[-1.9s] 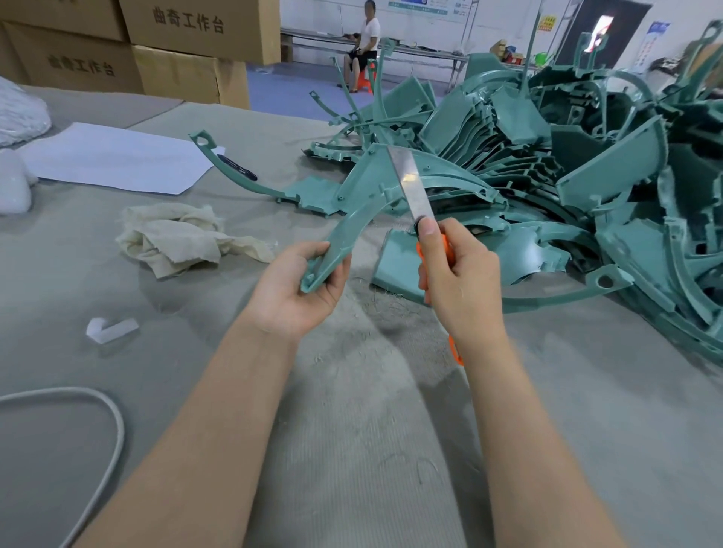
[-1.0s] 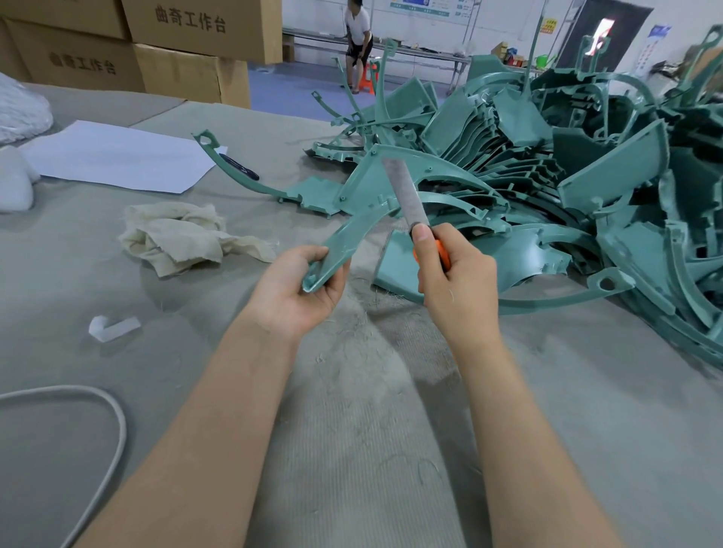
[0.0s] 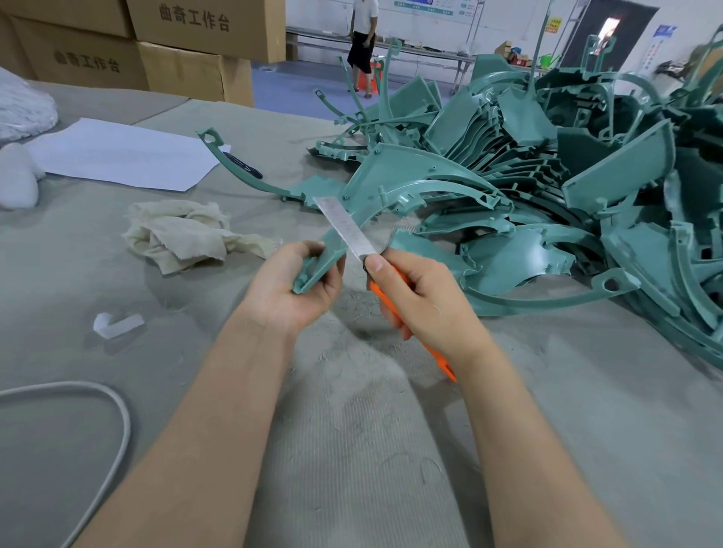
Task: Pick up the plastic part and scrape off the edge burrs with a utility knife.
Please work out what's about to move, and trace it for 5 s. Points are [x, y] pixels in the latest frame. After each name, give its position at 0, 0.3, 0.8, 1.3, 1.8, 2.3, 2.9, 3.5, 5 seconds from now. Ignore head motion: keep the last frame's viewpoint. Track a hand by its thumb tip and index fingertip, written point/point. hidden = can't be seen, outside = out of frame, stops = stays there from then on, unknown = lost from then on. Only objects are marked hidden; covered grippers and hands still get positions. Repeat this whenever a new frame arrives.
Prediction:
green plastic part with curved arm: [354, 223] [351, 218] [355, 218] [351, 218] [342, 215] [339, 215] stops
orange utility knife: [390, 288] [382, 291] [428, 255] [399, 266] [374, 293] [392, 272] [381, 278] [383, 267] [382, 288]
left hand: [330, 245]/[337, 243] [325, 246]/[335, 240] [332, 245]/[342, 239] [330, 243]/[343, 233] [320, 238]/[327, 235] [316, 237]/[325, 233] [309, 238]/[315, 233] [308, 240]/[314, 234] [314, 236]/[324, 231]
right hand: [367, 258]/[380, 297] [363, 249]/[364, 288] [419, 220]/[423, 264] [387, 233]/[400, 277] [351, 267]/[369, 306] [375, 243]/[384, 282] [357, 256]/[369, 290] [361, 248]/[368, 274] [366, 246]/[370, 289]

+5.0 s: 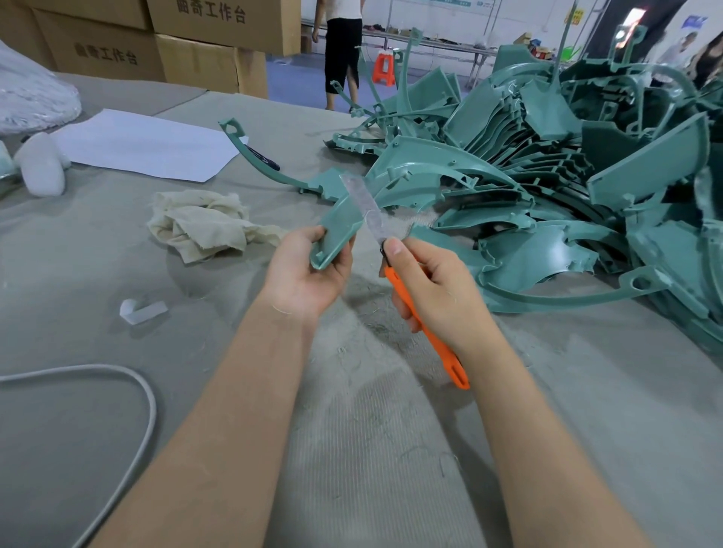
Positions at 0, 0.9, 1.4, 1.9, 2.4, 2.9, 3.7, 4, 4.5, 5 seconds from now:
green plastic part with curved arm: [355, 208] [357, 208] [362, 209] [363, 204] [371, 209] [355, 187] [362, 185] [379, 209] [358, 202] [360, 209]
orange utility knife: [402, 282] [403, 280] [353, 304] [425, 270] [442, 268] [464, 254] [452, 263] [492, 250] [476, 270] [415, 277]
left hand: [334, 229]/[344, 224] [341, 226]/[351, 223] [335, 234]/[345, 235] [335, 226]/[344, 218] [334, 213]/[340, 208] [318, 186]/[316, 180] [350, 199]/[343, 179] [330, 169]/[364, 180] [340, 193]/[343, 185] [348, 194]/[352, 191]
right hand: [387, 239]/[390, 283] [392, 236]/[390, 279] [336, 269]/[357, 311] [393, 223]/[403, 259] [401, 228]/[423, 250] [437, 248]/[450, 239] [417, 229]/[426, 222] [460, 234]/[464, 221] [476, 205]/[453, 258] [398, 230]/[413, 285]

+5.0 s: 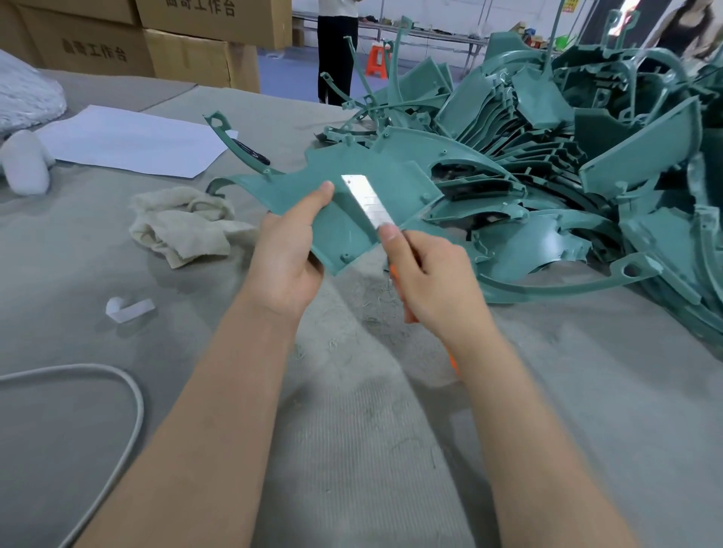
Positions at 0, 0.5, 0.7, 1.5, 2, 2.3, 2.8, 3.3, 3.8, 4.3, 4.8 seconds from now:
green plastic part with curved arm: [348, 201] [349, 191] [346, 190] [347, 195] [349, 195] [348, 196] [344, 198] [344, 192] [343, 192] [335, 191] [362, 190]
orange utility knife: [404, 269] [457, 253] [451, 254] [451, 263] [401, 275] [455, 268] [410, 279] [461, 270] [440, 274] [401, 306] [459, 255]
left hand: [335, 186]/[340, 183] [328, 182]/[335, 174] [325, 180]/[338, 176] [330, 188]/[337, 182] [327, 185]/[336, 189] [329, 188]/[333, 182] [326, 188]/[330, 184] [323, 185]/[327, 176] [322, 185]/[326, 180] [315, 188]/[325, 184] [360, 187]/[361, 180]
right hand: [386, 222]/[403, 277] [454, 196]/[452, 252] [442, 200]/[440, 257] [442, 203]/[444, 262] [371, 236]/[391, 284] [442, 208]/[440, 263] [384, 236]/[405, 287] [449, 210]/[443, 262] [420, 219]/[429, 275] [365, 274]/[397, 314] [418, 213]/[432, 224]

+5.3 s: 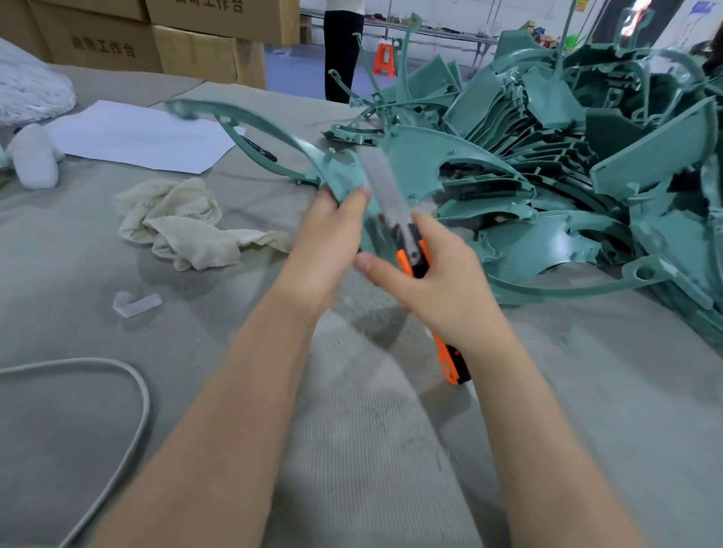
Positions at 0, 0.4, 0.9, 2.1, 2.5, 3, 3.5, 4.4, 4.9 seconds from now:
green plastic part with curved arm: [356, 190] [422, 175] [383, 190] [381, 180] [375, 179] [382, 179] [375, 180] [395, 208] [413, 221]
orange utility knife: [416, 266] [476, 244] [466, 261] [417, 269] [363, 292] [416, 267] [362, 292] [490, 248] [509, 250]
left hand: [363, 185]/[379, 193] [386, 190]/[350, 178] [373, 200]/[372, 194] [355, 198]/[368, 191] [349, 203]/[361, 194] [353, 195]/[369, 188] [353, 201]/[365, 190] [362, 188]/[381, 196] [366, 227]/[374, 226]
right hand: [354, 254]/[379, 241] [445, 205]/[465, 215] [449, 208]/[442, 237] [407, 215]/[410, 270] [345, 252]/[364, 298] [409, 216]/[409, 268] [346, 254]/[365, 298] [462, 216]/[462, 211] [490, 195]/[482, 210]

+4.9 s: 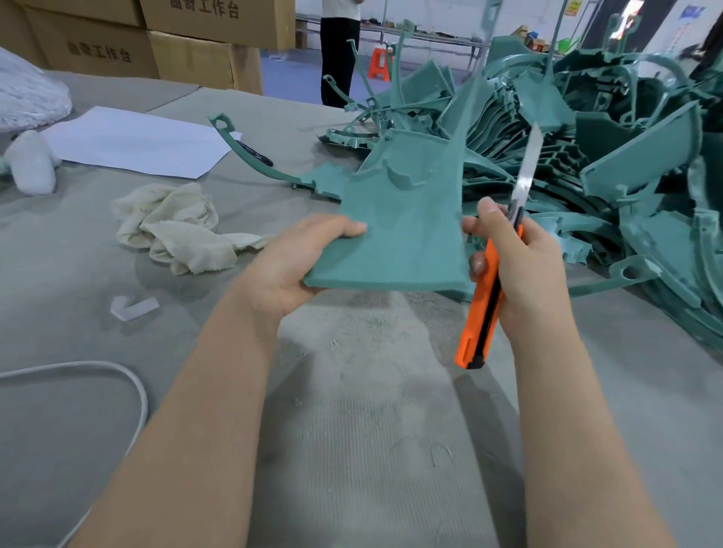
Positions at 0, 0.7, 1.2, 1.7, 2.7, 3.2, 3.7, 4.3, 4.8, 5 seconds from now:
green plastic part with curved arm: [407, 224] [382, 204] [400, 221] [395, 215] [377, 187] [382, 192] [387, 217] [396, 222] [386, 222] [385, 222]
orange utility knife: [500, 251] [493, 251] [523, 231] [482, 245] [360, 296] [476, 253] [453, 269] [419, 295] [419, 269] [420, 269]
left hand: [361, 230]/[369, 228] [347, 206]/[353, 195] [333, 232]/[350, 232] [331, 232]/[348, 229] [333, 213]/[357, 201] [371, 220]/[371, 216] [375, 245]/[364, 240] [383, 269]/[375, 268] [372, 253]/[374, 246] [372, 251]/[375, 245]
right hand: [481, 198]/[474, 212] [484, 194]/[475, 223] [543, 190]/[507, 237] [480, 199]/[471, 255] [318, 273]/[361, 310] [475, 204]/[466, 219] [447, 210]/[430, 253] [387, 243]/[384, 292] [412, 218]/[414, 266] [413, 217]/[413, 268]

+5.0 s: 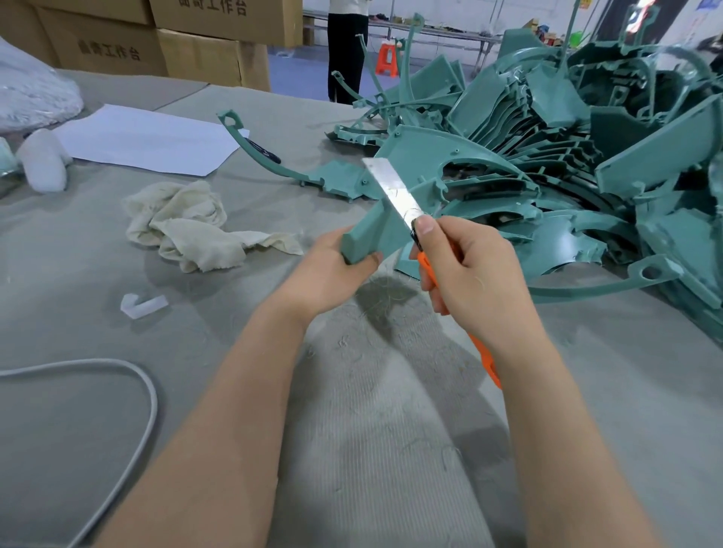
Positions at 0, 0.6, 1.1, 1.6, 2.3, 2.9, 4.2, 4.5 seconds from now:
orange utility knife: [433, 268] [385, 291] [413, 275] [436, 270] [439, 277] [427, 243] [464, 231] [433, 244]
left hand: [382, 249]/[385, 243] [355, 271]/[351, 277] [378, 255]/[386, 254] [380, 249]/[384, 245] [381, 249]/[383, 247] [378, 250]/[378, 252] [368, 247]/[372, 249] [368, 246]/[375, 249]
right hand: [425, 215]/[425, 267] [363, 252]/[382, 296] [388, 237]/[406, 287] [429, 214]/[427, 268] [425, 226]/[429, 278] [419, 239]/[397, 207] [441, 219]/[442, 225] [412, 228]/[404, 246]

